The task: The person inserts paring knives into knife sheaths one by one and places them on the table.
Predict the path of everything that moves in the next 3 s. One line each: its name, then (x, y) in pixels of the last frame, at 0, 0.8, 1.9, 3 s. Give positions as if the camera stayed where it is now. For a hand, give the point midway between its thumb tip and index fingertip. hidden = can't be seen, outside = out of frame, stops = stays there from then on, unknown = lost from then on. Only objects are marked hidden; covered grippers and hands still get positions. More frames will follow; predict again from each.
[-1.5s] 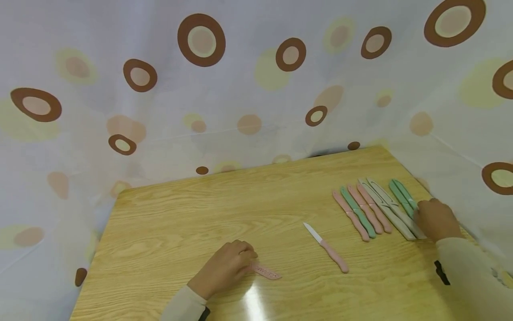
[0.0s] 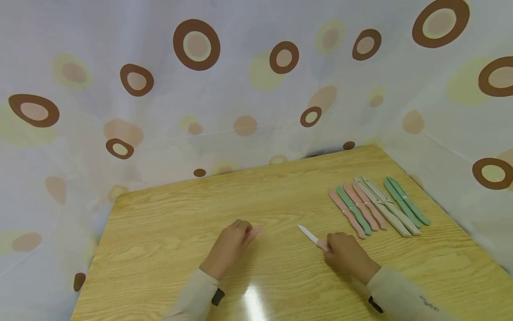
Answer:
pink paring knife with white blade: (322, 245) (276, 265) (260, 272) (256, 261)
pink knife sheath: (252, 234) (246, 224) (243, 229) (249, 234)
left hand: (260, 232) (254, 215) (250, 225) (255, 234)
right hand: (331, 249) (291, 269) (273, 281) (263, 270)

